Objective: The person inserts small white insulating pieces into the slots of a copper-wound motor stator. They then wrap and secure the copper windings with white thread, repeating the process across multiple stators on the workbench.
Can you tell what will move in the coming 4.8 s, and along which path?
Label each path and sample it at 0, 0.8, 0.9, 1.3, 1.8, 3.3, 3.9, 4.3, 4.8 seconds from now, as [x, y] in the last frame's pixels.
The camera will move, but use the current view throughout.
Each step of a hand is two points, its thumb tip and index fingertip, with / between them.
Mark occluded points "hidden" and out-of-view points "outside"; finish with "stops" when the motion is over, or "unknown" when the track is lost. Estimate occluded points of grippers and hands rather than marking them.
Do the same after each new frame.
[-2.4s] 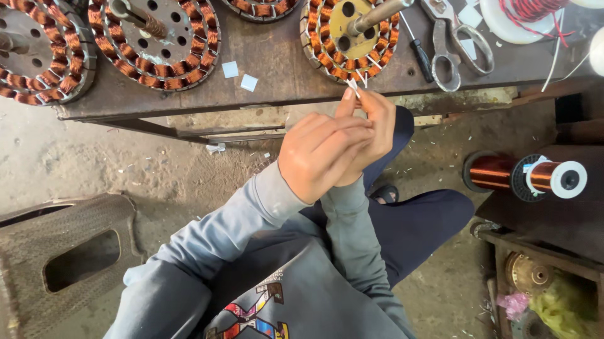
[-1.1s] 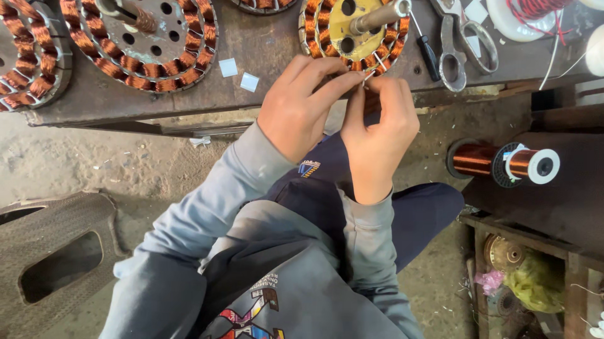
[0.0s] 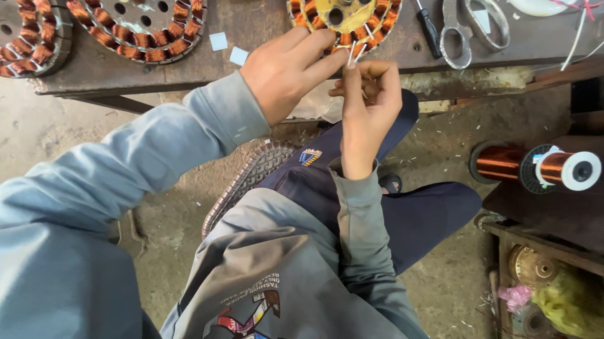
copper-wound stator with yellow center: [345, 9] outside outside outside outside [362, 8] [360, 13] stops
left hand: [313, 79]/[341, 53] [324, 48]/[347, 19] [327, 40]/[345, 9] [328, 40]/[347, 2] [342, 19]/[344, 9] [335, 37]/[336, 28] [337, 43]/[341, 30] [338, 37]/[346, 21] [341, 38]/[345, 24]
right hand: [350, 68]/[355, 74] [387, 75]/[391, 56] [387, 77]/[392, 54] [375, 75]/[385, 49] [353, 70]/[379, 37] [342, 42]/[376, 43] [351, 42]/[383, 29] [355, 36]/[383, 27] [355, 55]/[383, 40]

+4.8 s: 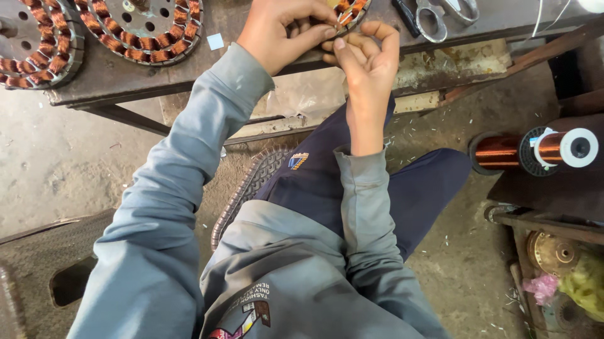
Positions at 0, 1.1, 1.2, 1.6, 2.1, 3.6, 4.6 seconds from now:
copper-wound stator with yellow center: [345, 9] [326, 12] [326, 12] [326, 12] [326, 12] [326, 12] [338, 3]
small white insulating paper square: hidden [243, 71] [248, 80] [308, 103] [310, 113] [302, 103] [376, 37]
left hand: [328, 31]/[331, 19] [242, 83]/[237, 65] [243, 81]/[240, 72] [295, 111]/[296, 92] [297, 126]/[297, 101] [299, 115]/[288, 126] [339, 59]/[336, 43]
right hand: [342, 45]/[365, 30] [363, 315]/[365, 313] unknown

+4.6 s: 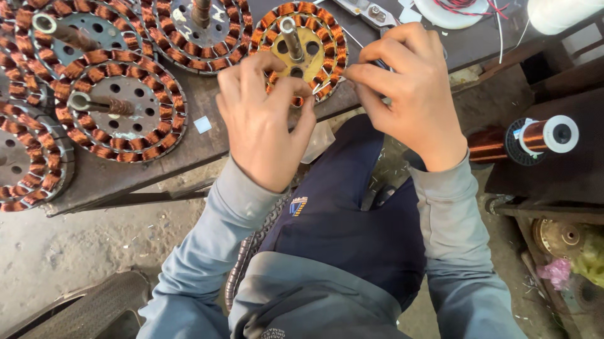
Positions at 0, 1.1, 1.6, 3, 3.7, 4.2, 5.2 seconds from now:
copper-wound stator with yellow center: [298, 53] [298, 47] [295, 47] [296, 54] [302, 61] [307, 61] [309, 59]
left hand: [309, 106]/[303, 94] [324, 94]/[320, 84] [319, 86]/[315, 78] [320, 90]/[314, 79] [299, 71]/[282, 44] [328, 85]/[299, 29] [329, 85]/[288, 29]
right hand: [363, 84]/[353, 79] [358, 87]/[342, 77] [326, 100]/[325, 76] [339, 94]/[339, 85] [341, 92]/[344, 90] [342, 92]/[346, 87] [338, 85]/[344, 80]

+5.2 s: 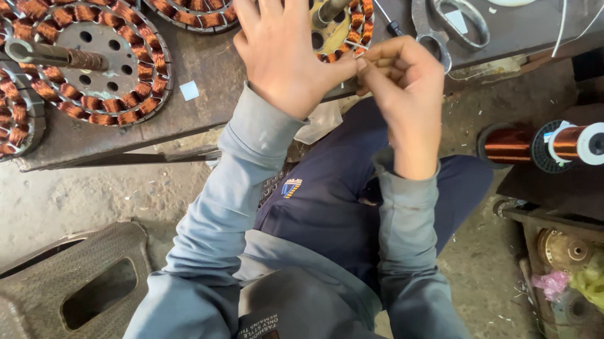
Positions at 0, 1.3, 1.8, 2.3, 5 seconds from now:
copper-wound stator with yellow center: [330, 26] [324, 37] [335, 23] [389, 22] hidden
left hand: [350, 62]/outside [330, 44]/outside [329, 16]/outside [331, 49]/[324, 30] unknown
right hand: [360, 64]/[368, 59] [351, 72]/[379, 65] [383, 86]/[405, 35] [397, 70]/[412, 42] [366, 60]/[386, 56]

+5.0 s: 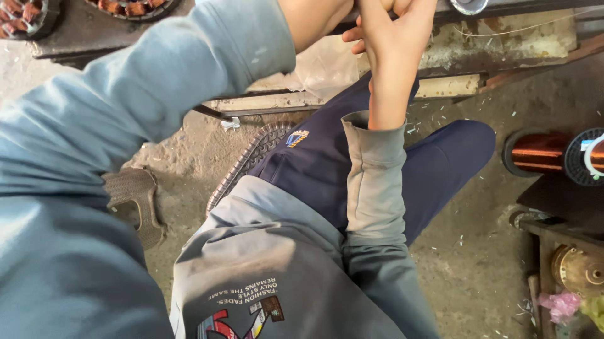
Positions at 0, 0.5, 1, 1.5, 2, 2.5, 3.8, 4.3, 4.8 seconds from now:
thin white insulating sleeve: hidden hidden hidden hidden [361, 1] outside outside hidden hidden
right hand: outside outside outside [332, 13]/[343, 1] [356, 0]/outside outside outside outside [350, 19]/[352, 27]

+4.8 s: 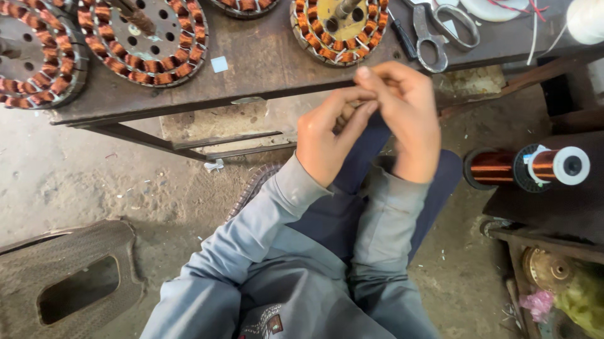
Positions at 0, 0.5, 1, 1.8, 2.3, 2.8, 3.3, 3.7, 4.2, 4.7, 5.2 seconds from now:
left hand: [372, 106]/[369, 91] [360, 72]/[365, 54] [357, 73]/[365, 61] [361, 74]/[365, 55] [346, 77]/[346, 55] [362, 76]/[362, 59] [354, 73]/[360, 54] [356, 71]/[360, 60] [357, 78]/[369, 50] [362, 73]/[369, 49] [360, 76]/[362, 61]
right hand: [362, 71]/[362, 76] [369, 74]/[370, 73] [362, 63]/[364, 68] [376, 62]/[375, 62] [395, 58]/[392, 42] [402, 66]/[405, 68] [360, 88]/[367, 82] [371, 61]/[373, 58] [370, 62]/[365, 62] [375, 64]/[370, 63] [372, 61]/[369, 51]

